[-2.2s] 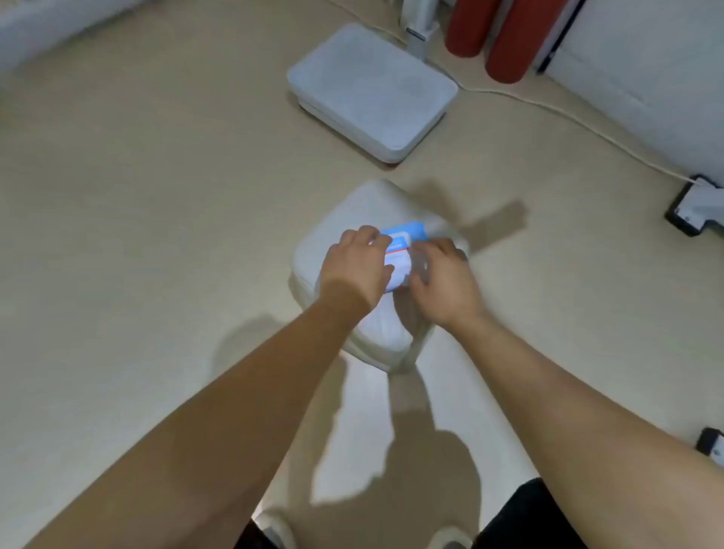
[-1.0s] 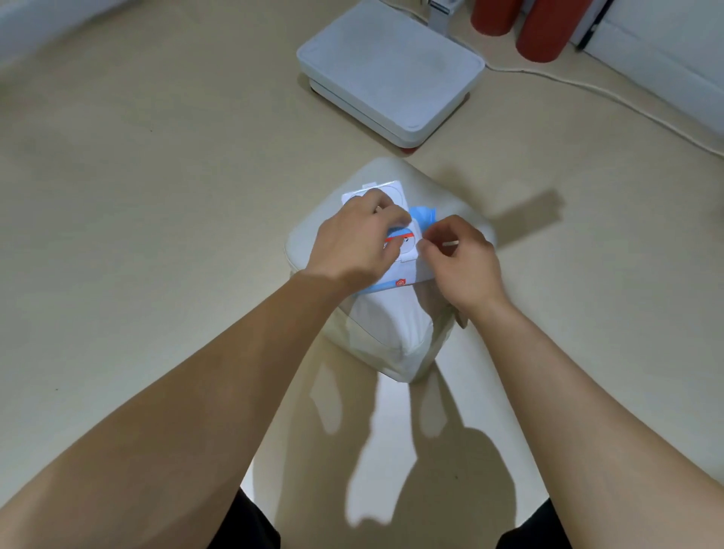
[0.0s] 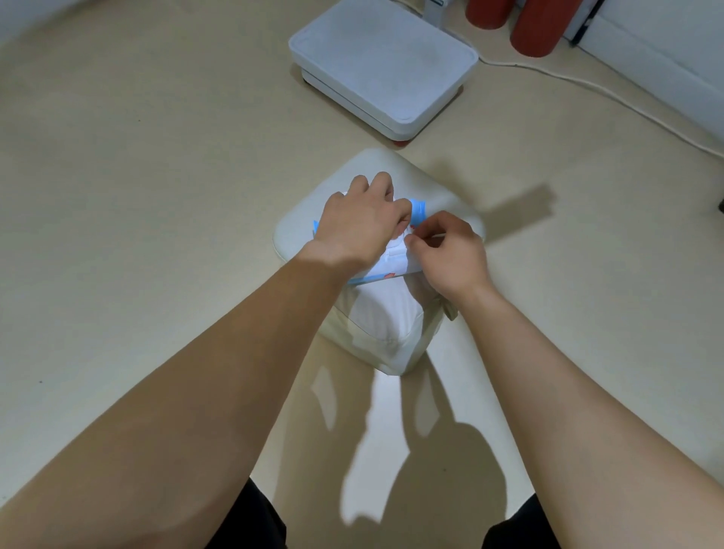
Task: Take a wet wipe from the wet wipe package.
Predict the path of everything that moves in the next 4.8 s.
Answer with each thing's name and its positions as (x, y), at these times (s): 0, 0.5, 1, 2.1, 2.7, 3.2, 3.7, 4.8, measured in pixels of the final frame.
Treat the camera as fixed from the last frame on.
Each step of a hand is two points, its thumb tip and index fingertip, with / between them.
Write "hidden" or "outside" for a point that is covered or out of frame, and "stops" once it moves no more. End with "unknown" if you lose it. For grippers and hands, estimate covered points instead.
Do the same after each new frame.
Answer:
blue and white wet wipe package: (382, 243) (370, 245) (356, 247) (369, 246) (376, 244) (374, 247) (371, 253) (395, 237)
left hand: (385, 221)/(394, 223) (342, 224)/(349, 229) (322, 238)/(331, 240) (376, 257)/(368, 216) (386, 260)/(371, 217) (391, 257)/(381, 212) (388, 241)/(373, 223) (391, 238)/(379, 222)
right hand: (413, 234)/(417, 236) (415, 235)/(411, 228) (371, 230)/(373, 233) (379, 234)/(387, 230) (390, 215)/(393, 213) (379, 241)/(376, 236) (384, 233)/(382, 238) (418, 145)/(414, 155)

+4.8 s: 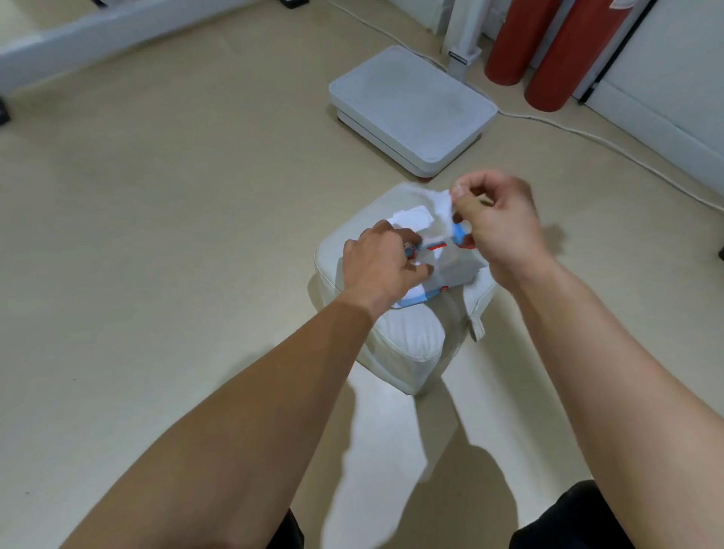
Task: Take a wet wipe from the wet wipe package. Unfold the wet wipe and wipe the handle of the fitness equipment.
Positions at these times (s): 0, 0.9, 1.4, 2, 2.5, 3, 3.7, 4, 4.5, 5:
white wet wipe: (443, 215) (468, 299) (454, 331) (448, 300) (465, 243) (496, 66) hidden hidden hidden hidden
left hand: (426, 263)/(415, 249) (413, 261)/(437, 254) (392, 239)/(365, 213) (426, 259)/(435, 262) (439, 235)/(447, 235) (426, 70)/(451, 63) unknown
right hand: (460, 186)/(460, 194) (465, 266)/(445, 259) (447, 289)/(421, 253) (450, 255)/(446, 261) (468, 212)/(453, 217) (544, 74)/(518, 61) unknown

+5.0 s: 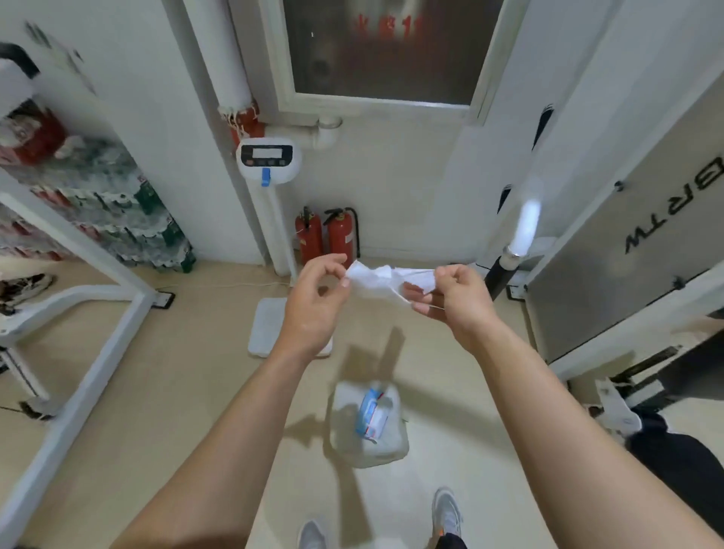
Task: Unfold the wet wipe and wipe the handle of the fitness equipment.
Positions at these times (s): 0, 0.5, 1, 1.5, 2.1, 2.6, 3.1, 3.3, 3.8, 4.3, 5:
white wet wipe: (390, 280) (415, 293) (519, 343) (515, 390) (384, 418) (382, 427) (388, 411) (399, 423) (391, 431) (391, 429) (396, 409)
left hand: (347, 281)/(348, 280) (343, 272)/(353, 266) (478, 308)/(475, 317) (435, 317)/(436, 328) (370, 398)/(369, 398) (372, 416)/(372, 421) (376, 407)/(375, 415) (368, 412)/(366, 411) (383, 410)/(368, 406) (353, 404)/(351, 393) (374, 417)/(374, 415)
right hand: (442, 267)/(434, 277) (525, 314)/(513, 312) (568, 315)/(578, 321) (510, 349)/(503, 366) (393, 403)/(393, 403) (382, 422)/(378, 423) (389, 407)/(386, 405) (398, 416)/(394, 416) (388, 422)/(380, 414) (389, 422)/(385, 419) (395, 400)/(390, 399)

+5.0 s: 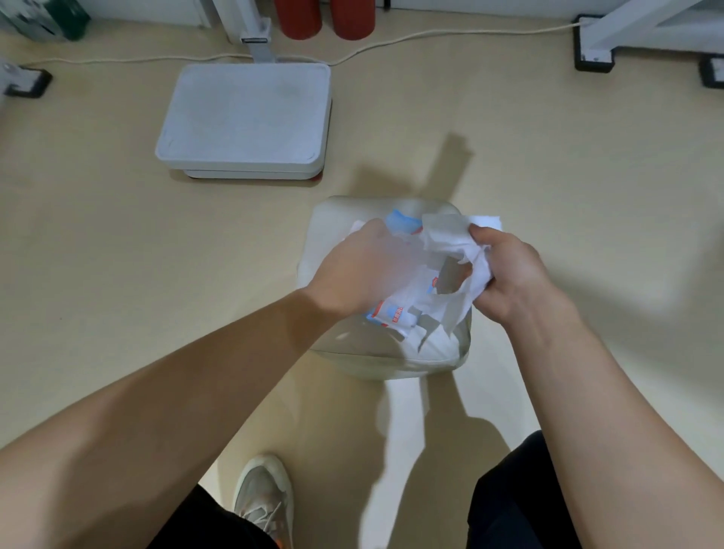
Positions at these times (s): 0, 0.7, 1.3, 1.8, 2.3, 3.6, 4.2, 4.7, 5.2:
white wet wipe: (462, 260) (445, 288) (441, 284) (426, 259) (414, 264) hidden (448, 311) (450, 319) (451, 326)
left hand: (399, 277)/(400, 272) (400, 256)/(410, 248) (383, 256)/(398, 253) (368, 272)/(372, 275) (371, 283)/(373, 285) (401, 285)/(405, 268) (388, 295)/(380, 295) (390, 280)/(378, 285) (380, 294)/(374, 297)
right hand: (462, 236)/(446, 235) (443, 270)/(442, 260) (431, 272)/(416, 258) (414, 258)/(413, 245) (406, 264)/(412, 249) (424, 265)/(404, 269) (394, 273)/(422, 286) (408, 295)/(396, 279) (400, 276)/(412, 277)

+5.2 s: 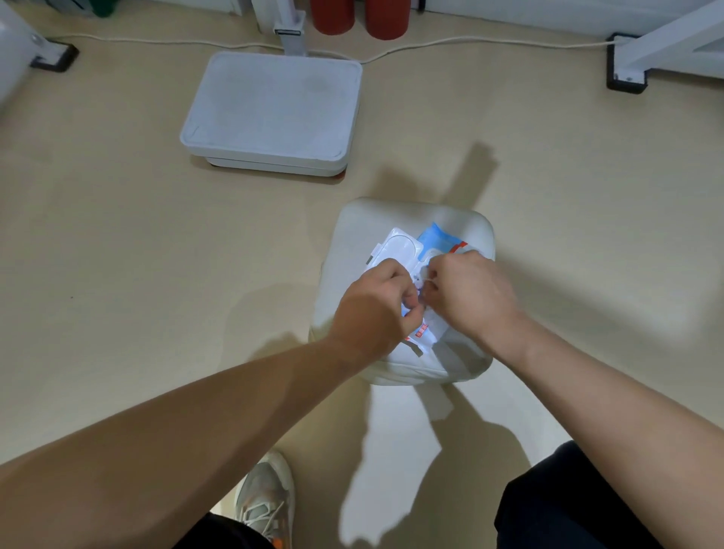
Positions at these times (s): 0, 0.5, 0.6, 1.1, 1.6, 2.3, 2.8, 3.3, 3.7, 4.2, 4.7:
blue and white wet wipe package: (429, 288) (431, 288) (433, 288) (433, 283) (433, 281) (427, 288) (429, 286) (427, 285) (424, 288) (439, 286) (453, 280)
white wet wipe: (481, 341) (482, 348) (485, 343) (503, 331) (492, 322) (488, 314) (524, 321) (489, 326) (489, 330) (490, 335) (487, 371)
left hand: (409, 301)/(403, 304) (411, 298)/(417, 298) (410, 296)/(419, 298) (442, 318)/(397, 291) (433, 302)/(401, 281) (426, 301)/(412, 260) (442, 299)/(415, 261) (429, 299)/(412, 264) (427, 304)/(417, 266) (430, 304)/(435, 276) (442, 284)/(440, 255)
right hand: (430, 285)/(442, 287) (443, 283)/(430, 283) (447, 283)/(437, 285) (434, 287)/(438, 290) (429, 281)/(437, 283) (430, 278)/(448, 264) (447, 293)/(457, 303) (444, 269)/(436, 273) (426, 281)/(450, 283) (476, 268)/(464, 272) (462, 305)/(445, 284)

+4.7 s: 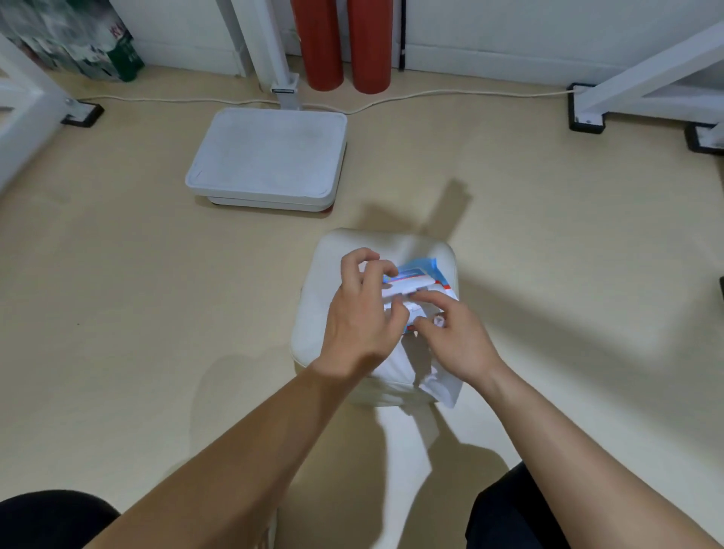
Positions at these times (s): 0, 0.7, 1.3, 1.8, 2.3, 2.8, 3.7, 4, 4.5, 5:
white wet wipe: (441, 379) (432, 360) hidden hidden hidden hidden hidden hidden hidden hidden
left hand: (395, 299)/(393, 274) (396, 319)/(404, 309) unknown
right hand: (418, 319)/(402, 301) (429, 296)/(420, 306) unknown

